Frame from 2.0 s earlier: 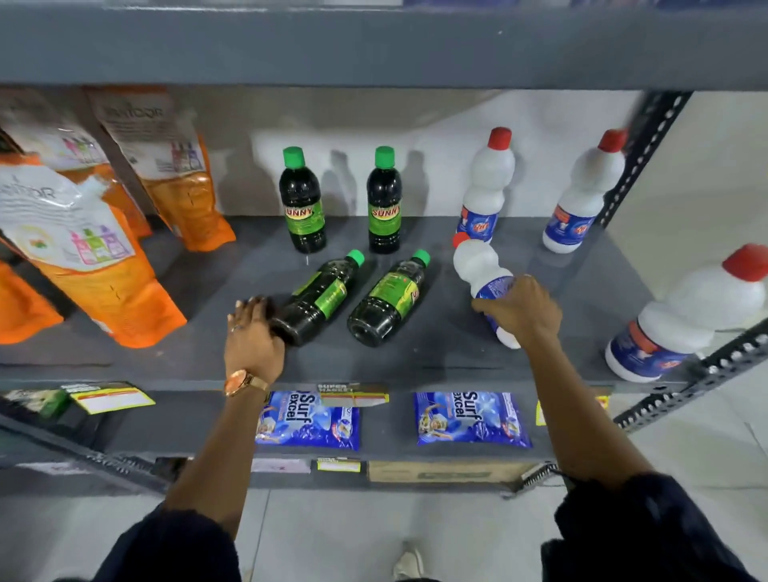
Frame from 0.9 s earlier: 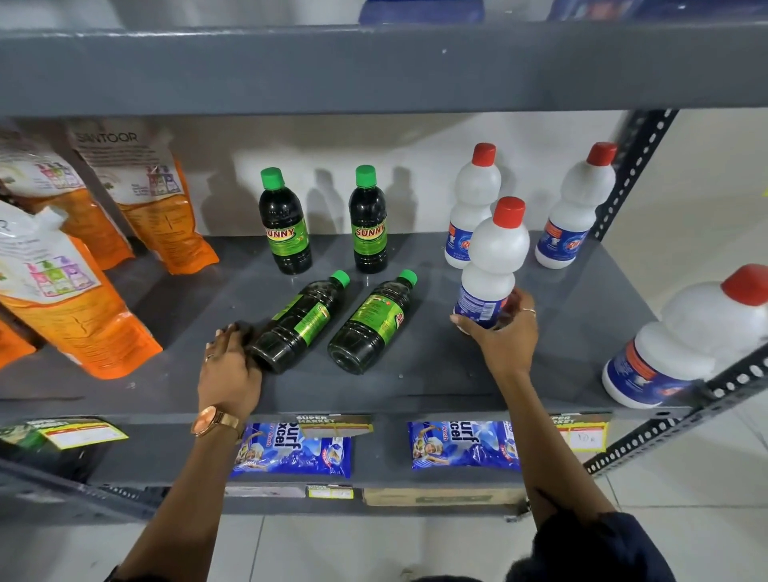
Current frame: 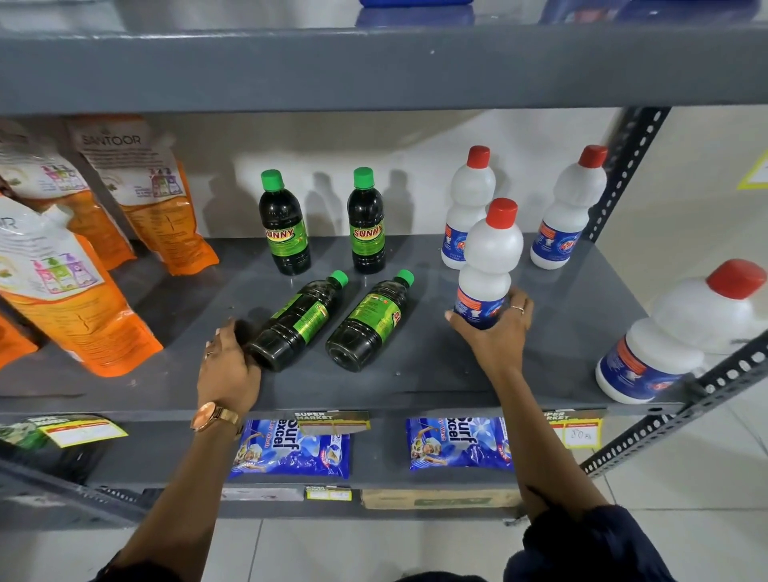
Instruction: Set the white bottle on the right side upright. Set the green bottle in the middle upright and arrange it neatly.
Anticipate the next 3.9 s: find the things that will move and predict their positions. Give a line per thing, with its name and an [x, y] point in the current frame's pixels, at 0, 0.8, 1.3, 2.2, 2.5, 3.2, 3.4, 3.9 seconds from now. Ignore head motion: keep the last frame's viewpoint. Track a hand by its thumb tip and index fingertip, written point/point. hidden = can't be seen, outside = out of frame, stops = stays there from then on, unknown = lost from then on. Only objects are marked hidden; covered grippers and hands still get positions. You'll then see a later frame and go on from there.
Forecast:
white bottle with red cap: [488, 268] [498, 289] [520, 333] [537, 340] stops
dark green Sunny bottle: [368, 322] [368, 322] [368, 322] [368, 322] [374, 313] [372, 287] stops
left hand: [246, 361]/[233, 325] [246, 361]/[233, 326] [246, 362]/[235, 325] [225, 351]/[233, 337] stops
right hand: [453, 313]/[498, 287] [467, 342]/[500, 312] [479, 391]/[510, 353] [350, 306]/[390, 327] [351, 305]/[385, 316] [326, 321]/[380, 300] [330, 330]/[386, 305] [327, 332]/[383, 302]

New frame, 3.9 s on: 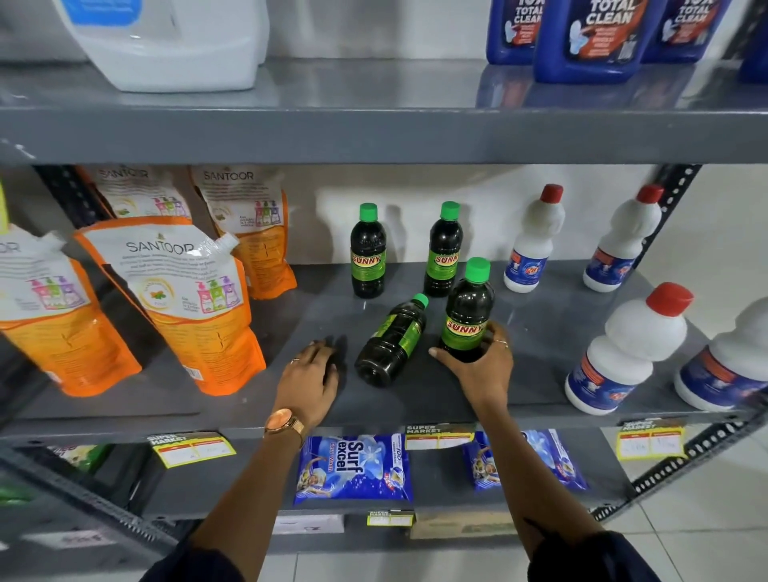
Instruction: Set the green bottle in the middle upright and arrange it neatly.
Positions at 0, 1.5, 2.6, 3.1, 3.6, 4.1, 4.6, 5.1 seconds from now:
dark green Sunny bottle: [468, 311] [496, 361] [496, 361] [496, 361] [496, 361] [496, 361] [496, 361] [483, 357]
dark green Sunny bottle: [391, 341] [396, 340] [393, 314] [389, 316] [388, 320] [374, 363] [370, 364] [365, 363]
left hand: [332, 371]/[330, 356] [314, 379]/[307, 355] [309, 381]/[306, 353] [309, 381]/[306, 353] [309, 383]/[307, 356] [306, 381]/[306, 353] [376, 432]/[352, 377] [380, 427]/[354, 387]
right hand: [432, 350]/[477, 322] [378, 330]/[415, 352] [346, 348]/[401, 326] [348, 348]/[406, 326] [359, 361]/[390, 333] [349, 422]/[371, 383] [449, 415]/[519, 391] [465, 417]/[493, 374]

